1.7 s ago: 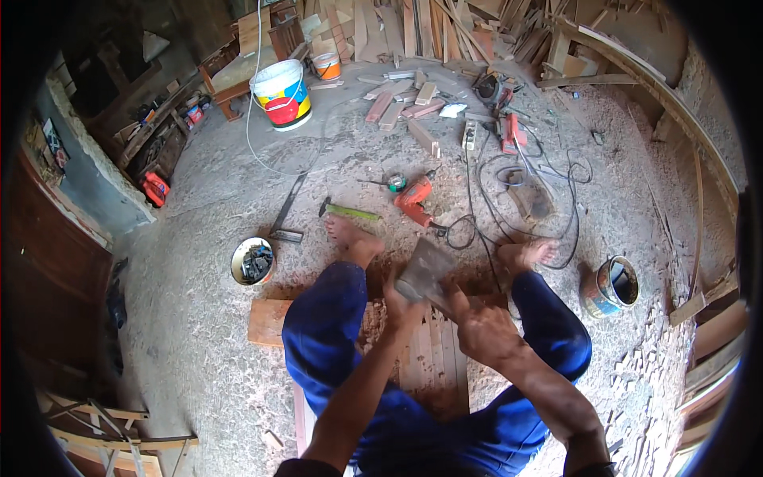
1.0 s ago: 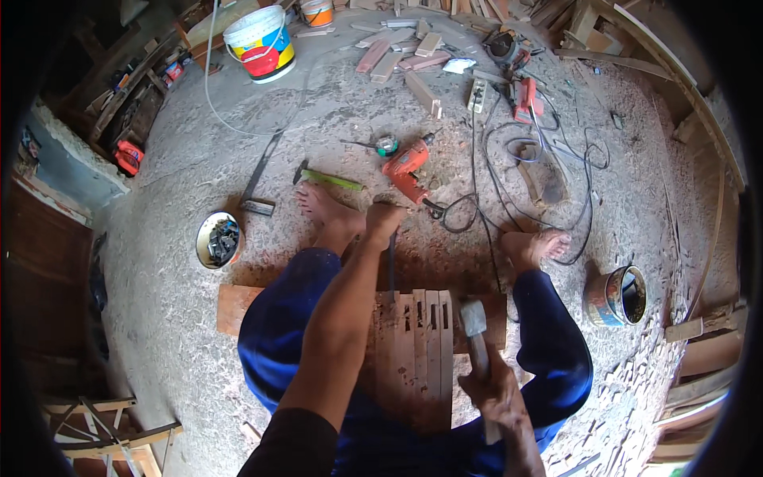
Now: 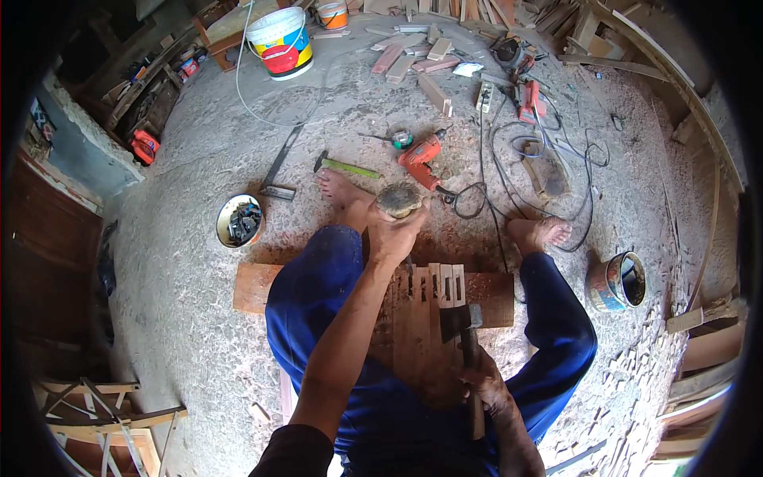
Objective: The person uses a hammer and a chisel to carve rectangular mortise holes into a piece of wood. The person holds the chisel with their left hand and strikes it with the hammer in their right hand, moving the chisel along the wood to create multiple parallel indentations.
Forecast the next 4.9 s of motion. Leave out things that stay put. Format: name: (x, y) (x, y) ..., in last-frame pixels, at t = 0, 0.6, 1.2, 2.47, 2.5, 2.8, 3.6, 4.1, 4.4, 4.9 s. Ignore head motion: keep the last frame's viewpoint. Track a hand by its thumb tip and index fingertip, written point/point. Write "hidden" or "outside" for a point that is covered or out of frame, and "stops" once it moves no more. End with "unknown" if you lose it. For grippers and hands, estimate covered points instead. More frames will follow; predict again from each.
hatchet-style hammer with wooden handle: (467, 336) (469, 330) (439, 228) (424, 216) (432, 198) (450, 229) (462, 331) stops
chisel with thick mushroomed wooden handle: (399, 205) (422, 203) hidden (400, 253) (406, 245) (406, 210) (407, 218) (392, 216) (363, 221) (374, 210)
left hand: (426, 200)/(421, 202) (443, 206)/(437, 203) (431, 221)/(424, 202) (413, 208)/(414, 207) (420, 202)/(421, 202) (425, 190)/(423, 193) (440, 213)/(420, 211) (412, 208)/(406, 216) (376, 196)/(373, 199) (391, 195)/(391, 192)
right hand: (457, 372)/(463, 348) (457, 367)/(466, 338) (472, 282)/(469, 221) (468, 294)/(464, 239) (474, 279)/(471, 225) (483, 286)/(482, 241) (457, 373)/(459, 351) stops

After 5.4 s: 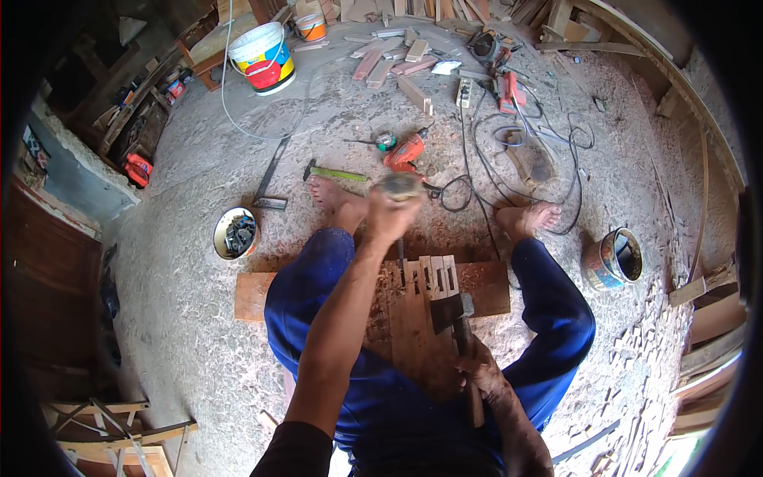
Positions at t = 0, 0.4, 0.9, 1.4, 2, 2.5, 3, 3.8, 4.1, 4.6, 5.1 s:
hatchet-style hammer with wooden handle: (459, 322) (459, 322) (455, 322) (443, 236) (455, 132) (488, 160) (450, 170) (418, 182) (387, 190) (393, 181) (386, 155)
chisel with thick mushroomed wooden handle: (399, 203) (394, 198) (369, 206) (382, 225) (393, 220) (398, 232) (385, 236) (395, 233) (386, 247) (402, 251) (390, 227)
left hand: (415, 194)/(414, 191) (410, 190)/(408, 183) (396, 199)/(394, 200) (413, 228)/(407, 218) (420, 226)/(406, 213) (422, 239)/(412, 217) (400, 241)/(408, 220) (419, 205)/(412, 191) (407, 203)/(406, 187) (413, 191)/(410, 182) (402, 185)/(401, 190)
right hand: (456, 363)/(455, 339) (454, 363)/(456, 338) (452, 361)/(453, 337) (469, 310)/(483, 249) (475, 255)/(488, 171) (471, 267)/(503, 189) (456, 285)/(466, 213) (462, 259)/(453, 206) (454, 236)/(438, 198) (444, 201)/(427, 176) (442, 184)/(424, 160)

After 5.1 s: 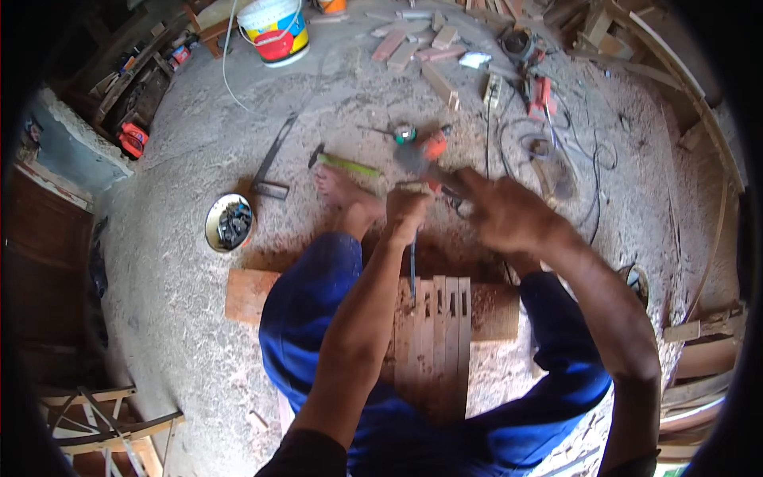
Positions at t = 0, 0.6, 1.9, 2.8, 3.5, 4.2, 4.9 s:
hatchet-style hammer with wooden handle: (427, 167) (505, 242) (439, 377) (528, 358) (545, 366) outside (529, 398)
chisel with thick mushroomed wooden handle: (411, 238) (442, 221) (440, 187) (475, 371) (420, 333) (455, 416) (448, 304)
left hand: (431, 194)/(429, 199) (449, 213)/(445, 207) (441, 171)/(433, 171) (450, 261)/(432, 243) (417, 250)/(405, 255) (449, 292)/(444, 279) (441, 261)/(434, 256)
right hand: (487, 214)/(470, 181) (500, 294)/(506, 261) (469, 398)/(469, 389) (486, 356)/(492, 343) (491, 355)/(500, 341) (488, 363)/(490, 327) (475, 356)/(493, 321)

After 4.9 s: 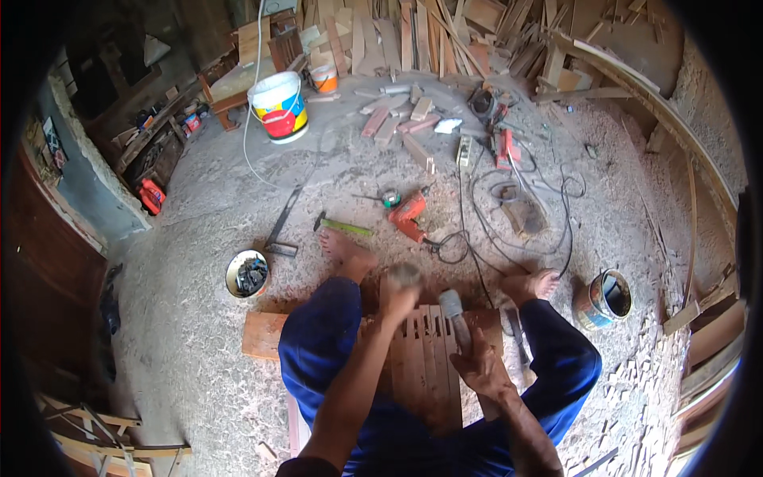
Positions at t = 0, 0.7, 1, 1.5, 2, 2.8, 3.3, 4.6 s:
hatchet-style hammer with wooden handle: (457, 320) (495, 327) (516, 329) (516, 329) (516, 329) (471, 342) (473, 337) (448, 276)
chisel with thick mushroomed wooden handle: (402, 280) (529, 278) (534, 322) (503, 335) (487, 335) stops
chisel with slim pale wooden handle: (517, 336) (517, 336) (517, 336) (517, 336) (511, 343) (411, 269) (417, 265) (412, 291)
left hand: (420, 292)/(415, 289) (465, 367)/(471, 355) (476, 389)/(493, 374) (456, 360)/(463, 339) (454, 356)/(460, 339) (436, 280)/(424, 269) (437, 274)/(428, 266) (433, 282)/(428, 274)
right hand: (455, 359)/(466, 328) (467, 349)/(469, 340) (483, 351)/(482, 340) (476, 345)/(480, 338) (507, 364)/(516, 357) (466, 365)/(473, 343) (463, 360)/(474, 347) (461, 325)/(460, 291)

